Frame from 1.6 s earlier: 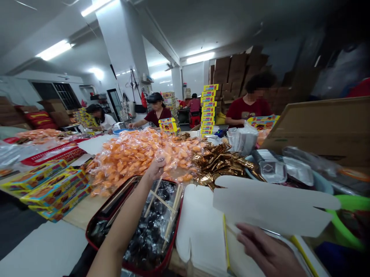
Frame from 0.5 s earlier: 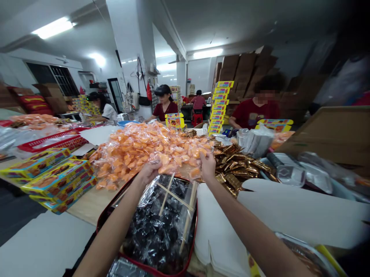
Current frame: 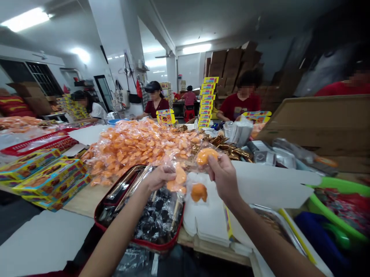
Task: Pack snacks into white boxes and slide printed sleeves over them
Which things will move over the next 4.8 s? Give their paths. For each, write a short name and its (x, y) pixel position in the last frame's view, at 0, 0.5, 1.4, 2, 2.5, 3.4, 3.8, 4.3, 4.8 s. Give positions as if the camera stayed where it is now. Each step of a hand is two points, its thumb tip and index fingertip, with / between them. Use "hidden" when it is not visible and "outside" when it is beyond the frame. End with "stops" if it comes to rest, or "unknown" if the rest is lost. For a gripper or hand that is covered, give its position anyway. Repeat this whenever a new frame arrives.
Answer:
white snack box with colourful printed outside: (265, 215) (265, 215) (265, 215) (265, 215) (271, 222) (275, 231) (277, 245) (280, 246) (265, 212)
orange snacks in clear wrap: (176, 178) (230, 223) (244, 226) (248, 224) (250, 227) (252, 232) hidden hidden hidden
orange snacks in clear wrap: (203, 171) (297, 214) (241, 209) (247, 210) (249, 214) (252, 220) hidden hidden hidden
foil tray filled with brown sachets: (272, 225) (272, 225) (272, 225) (272, 225) (272, 225) (283, 239) hidden hidden hidden
left hand: (176, 175)/(179, 171) (236, 216)/(232, 215) (179, 149)/(172, 141) (246, 219)/(250, 214) (263, 231)/(250, 204) (251, 218)/(244, 197) (247, 254)/(248, 218) outside/(256, 231) (241, 204)/(234, 196)
right hand: (210, 156)/(212, 161) (310, 194)/(311, 194) (242, 202)/(243, 202) (290, 225)/(280, 216) (295, 226)/(289, 222) (308, 224)/(295, 221) (307, 256)/(295, 225) (311, 261)/(299, 240) (297, 198)/(288, 198)

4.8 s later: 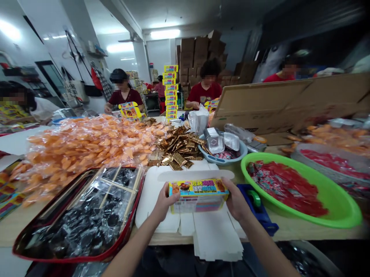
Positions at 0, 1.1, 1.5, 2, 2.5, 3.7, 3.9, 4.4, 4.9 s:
white snack box with colourful printed outside: (198, 195) (198, 195) (197, 195) (198, 194) (196, 196) (198, 194) (197, 194) (208, 192) (210, 193)
left hand: (179, 193)/(178, 185) (169, 183)/(166, 181) (170, 180)/(167, 197) (172, 189)/(170, 192) (173, 196)/(178, 185) (169, 202)/(179, 196) (179, 203)/(189, 196) (199, 197)/(206, 194) (200, 199)/(208, 196)
right hand: (223, 177)/(219, 178) (220, 197)/(218, 179) (217, 194)/(216, 178) (216, 193)/(218, 181) (218, 185)/(215, 181) (218, 196)/(214, 186) (218, 194)/(214, 187) (224, 190)/(219, 180) (269, 215)/(268, 218)

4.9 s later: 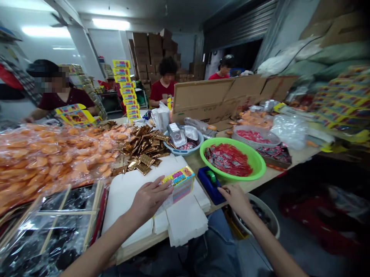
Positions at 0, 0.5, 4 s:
left hand: (167, 195)/(174, 189) (166, 195)/(174, 189) (25, 254)/(37, 233)
right hand: (223, 187)/(223, 190) (225, 191)/(224, 195) (184, 240)/(168, 216)

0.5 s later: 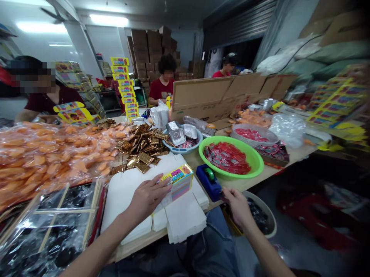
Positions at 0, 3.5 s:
left hand: (164, 193)/(172, 187) (20, 254)/(32, 232)
right hand: (222, 189)/(221, 193) (181, 238)/(166, 214)

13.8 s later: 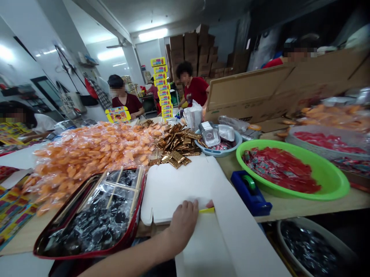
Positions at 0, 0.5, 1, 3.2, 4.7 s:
white box blank with yellow edges: (217, 239) (212, 240) (200, 209) (184, 178) (182, 178)
empty foil tray in clear wrap: hidden hidden hidden (233, 141) (194, 184)
left hand: (193, 214)/(196, 206) (201, 208)/(204, 209) (179, 186)/(178, 185) (182, 194)/(187, 193) (191, 202)/(188, 183)

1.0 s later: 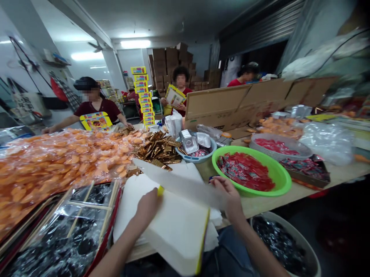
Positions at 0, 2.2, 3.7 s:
white box blank with yellow edges: (178, 219) (164, 188) (161, 188)
empty foil tray in clear wrap: hidden (207, 148) (173, 193)
left hand: (158, 197)/(157, 197) (161, 206)/(166, 203) (170, 213)/(168, 193)
right hand: (214, 181)/(212, 179) (214, 149)/(215, 151) unknown

